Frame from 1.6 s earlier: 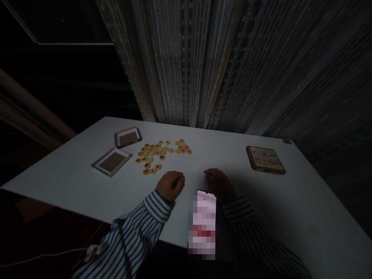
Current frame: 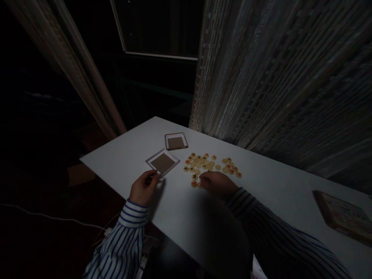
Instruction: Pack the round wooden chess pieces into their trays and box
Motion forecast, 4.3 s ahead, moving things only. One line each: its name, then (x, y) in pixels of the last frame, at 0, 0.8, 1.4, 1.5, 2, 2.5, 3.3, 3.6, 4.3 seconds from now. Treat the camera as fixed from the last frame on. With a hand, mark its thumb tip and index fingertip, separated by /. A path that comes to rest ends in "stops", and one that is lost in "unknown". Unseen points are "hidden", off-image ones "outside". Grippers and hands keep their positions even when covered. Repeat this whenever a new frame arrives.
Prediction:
white-rimmed square cardboard tray: (163, 163) (163, 163) (163, 163) (162, 163) (162, 163) (165, 159) (184, 162) (193, 164) (211, 168)
left hand: (159, 175)/(158, 172) (146, 165)/(144, 161) (146, 162)/(148, 162) (147, 162)/(148, 162) (147, 162)/(147, 160) (148, 156)/(147, 157) (166, 155)/(165, 155) (176, 157)/(173, 155) (197, 162)/(192, 152)
right hand: (204, 180)/(200, 183) (185, 161)/(185, 165) (180, 158)/(181, 162) (180, 159)/(180, 163) (180, 159)/(178, 163) (183, 158)/(182, 160) (205, 166)/(201, 164) (213, 171)/(209, 168) (231, 177)/(226, 175)

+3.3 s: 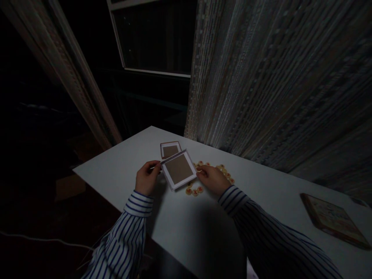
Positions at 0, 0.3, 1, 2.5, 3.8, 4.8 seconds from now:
white-rimmed square cardboard tray: (179, 170) (188, 172) (204, 175) (234, 186) (263, 204) (263, 208)
left hand: (161, 163)/(160, 163) (171, 165)/(168, 163) (191, 169)/(186, 160) (220, 186)/(214, 172) (245, 203)/(245, 193) (247, 214)/(248, 203)
right hand: (198, 173)/(195, 171) (206, 178)/(202, 175) (223, 183)/(219, 181) (254, 202)/(250, 201) (283, 224)/(275, 218) (285, 230)/(276, 222)

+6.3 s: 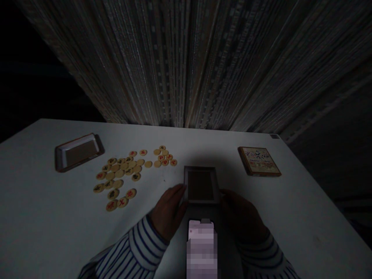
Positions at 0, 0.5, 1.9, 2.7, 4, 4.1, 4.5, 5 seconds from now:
left hand: (184, 201)/(187, 187) (184, 202)/(186, 187) (181, 198)/(184, 189) (175, 192)/(179, 191) (175, 197)/(179, 194) (176, 197)/(180, 194) (177, 200)/(181, 194) (179, 201)/(183, 195)

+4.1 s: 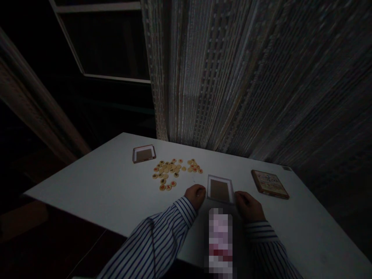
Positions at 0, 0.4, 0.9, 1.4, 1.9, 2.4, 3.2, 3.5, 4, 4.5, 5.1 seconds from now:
left hand: (204, 191)/(206, 191) (204, 193)/(206, 191) (205, 194)/(208, 192) (206, 194)/(208, 192) (205, 195)/(208, 193) (204, 199)/(207, 199) (169, 182)/(171, 185) (156, 176)/(157, 178) (150, 177)/(152, 173) (156, 180)/(157, 174) (152, 174)/(154, 169)
right hand: (237, 195)/(235, 194) (237, 195)/(235, 194) (235, 196)/(234, 195) (234, 197)/(232, 194) (231, 198)/(229, 194) (227, 198)/(226, 194) (200, 186)/(198, 188) (191, 181)/(190, 186) (171, 177)/(172, 181) (165, 177)/(166, 178) (165, 175)/(165, 178)

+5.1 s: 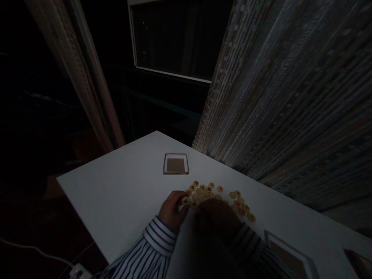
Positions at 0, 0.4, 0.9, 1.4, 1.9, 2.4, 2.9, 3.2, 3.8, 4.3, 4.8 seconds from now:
round wooden chess piece with black character: (186, 201) (186, 199) (186, 204) (206, 221) (238, 245) hidden hidden hidden hidden (269, 255) hidden
left hand: (185, 204)/(189, 196) (187, 204)/(187, 195) (189, 206)/(186, 198) (208, 222)/(204, 215) (238, 240)/(233, 232) (272, 275)/(262, 266) outside/(289, 277) outside/(294, 276) outside/(311, 277) (274, 259)/(271, 251) (270, 260)/(271, 251)
right hand: (201, 211)/(199, 212) (202, 213)/(198, 213) (207, 216)/(201, 216) (214, 226)/(207, 223) (240, 251)/(235, 242) outside/(269, 277) outside outside outside outside outside

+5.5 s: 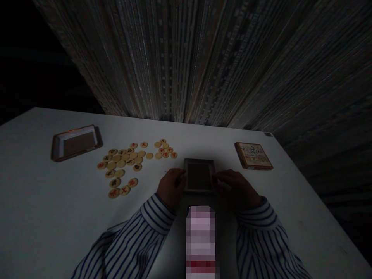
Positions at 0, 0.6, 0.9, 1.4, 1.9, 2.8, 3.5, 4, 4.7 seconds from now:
right hand: (215, 183)/(211, 179) (213, 186)/(209, 183) (211, 186)/(208, 187) (211, 187)/(207, 187) (211, 187)/(207, 188) (213, 188)/(208, 189) (212, 188)/(207, 188) (213, 188)/(207, 188) (219, 180)/(213, 170)

